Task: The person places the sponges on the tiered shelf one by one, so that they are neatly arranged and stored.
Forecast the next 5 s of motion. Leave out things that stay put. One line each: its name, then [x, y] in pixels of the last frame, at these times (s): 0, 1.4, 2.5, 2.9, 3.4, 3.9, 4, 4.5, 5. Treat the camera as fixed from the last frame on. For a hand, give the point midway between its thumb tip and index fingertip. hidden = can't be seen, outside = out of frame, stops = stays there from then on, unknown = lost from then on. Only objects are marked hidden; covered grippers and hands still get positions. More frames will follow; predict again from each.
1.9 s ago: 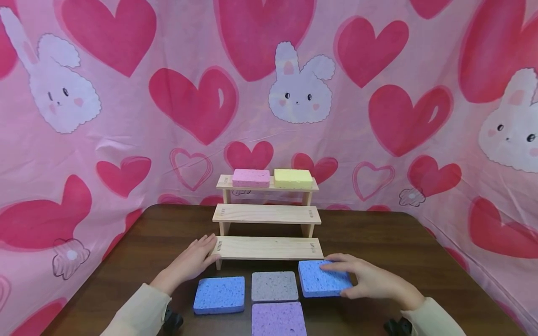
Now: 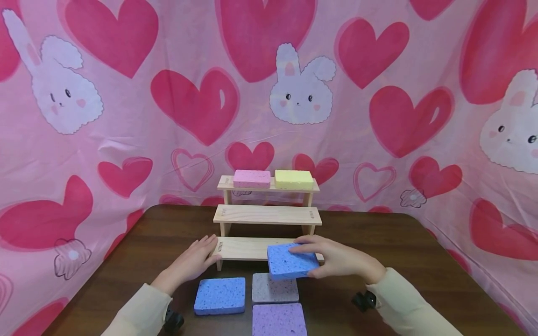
blue sponge: [293, 260] [263, 227] [255, 209] [253, 210] stops
right hand: [298, 265] [267, 233] [258, 214] [255, 215] [253, 214] unknown

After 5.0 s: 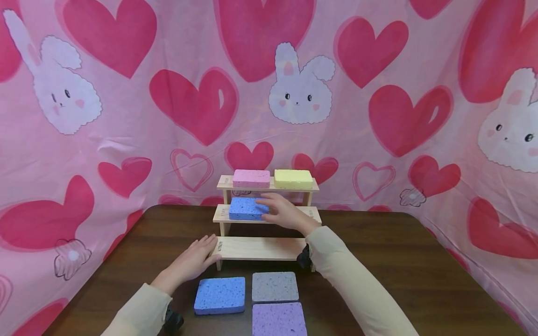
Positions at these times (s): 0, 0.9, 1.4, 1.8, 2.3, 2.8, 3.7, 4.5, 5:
right hand: [257, 211] [270, 226] [276, 247] [281, 268] [285, 293] [288, 297] [288, 301] [292, 298] [296, 290]

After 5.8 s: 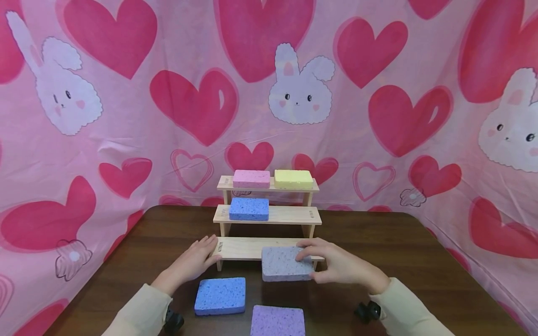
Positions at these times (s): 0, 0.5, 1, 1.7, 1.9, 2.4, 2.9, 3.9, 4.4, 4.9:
gray sponge: [288, 263] [292, 243] [294, 222] [295, 212] stops
right hand: [304, 273] [308, 252] [309, 232] [308, 220] [307, 220] [306, 218] [304, 215] [305, 216] [304, 224] [295, 242]

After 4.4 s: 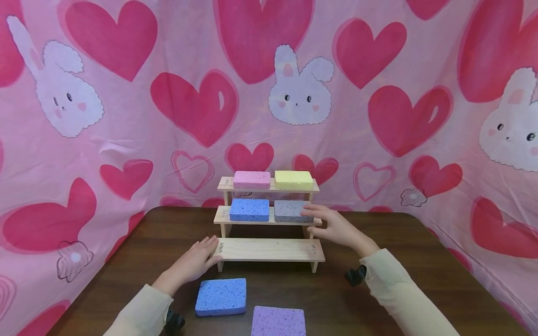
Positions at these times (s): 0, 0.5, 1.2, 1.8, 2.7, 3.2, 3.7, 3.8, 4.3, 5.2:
purple sponge: [278, 325] [278, 325] [278, 325] [278, 325] [278, 325] [279, 322] [283, 317] [284, 314] [284, 301] [277, 276]
right hand: [304, 225] [296, 242] [286, 273] [284, 306] outside [284, 334] [289, 326] [292, 323] [291, 307] [282, 283]

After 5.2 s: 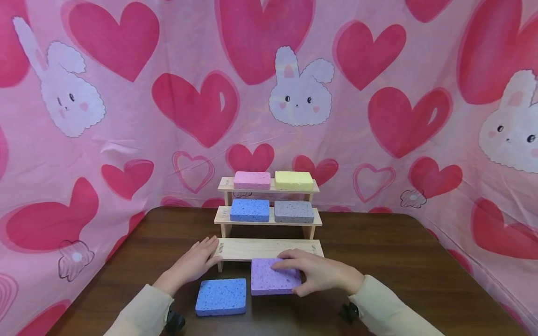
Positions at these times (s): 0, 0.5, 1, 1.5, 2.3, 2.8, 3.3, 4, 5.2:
purple sponge: [277, 276] [264, 263] [257, 256] [253, 254] [247, 247] stops
right hand: [282, 283] [270, 270] [262, 264] [257, 260] [255, 252] [253, 250] [253, 250] [244, 260] [230, 306]

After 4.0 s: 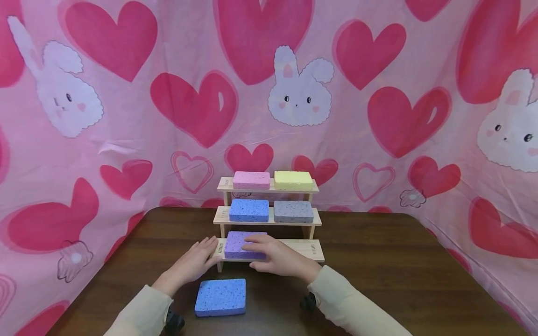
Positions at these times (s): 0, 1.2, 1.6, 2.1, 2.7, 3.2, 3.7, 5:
blue sponge: [220, 297] [220, 297] [221, 298] [222, 298] [229, 300] [238, 298] [250, 289] [283, 251]
right hand: [244, 260] [230, 306] [231, 307] [232, 307] [240, 306] [250, 302] [263, 294] [295, 260]

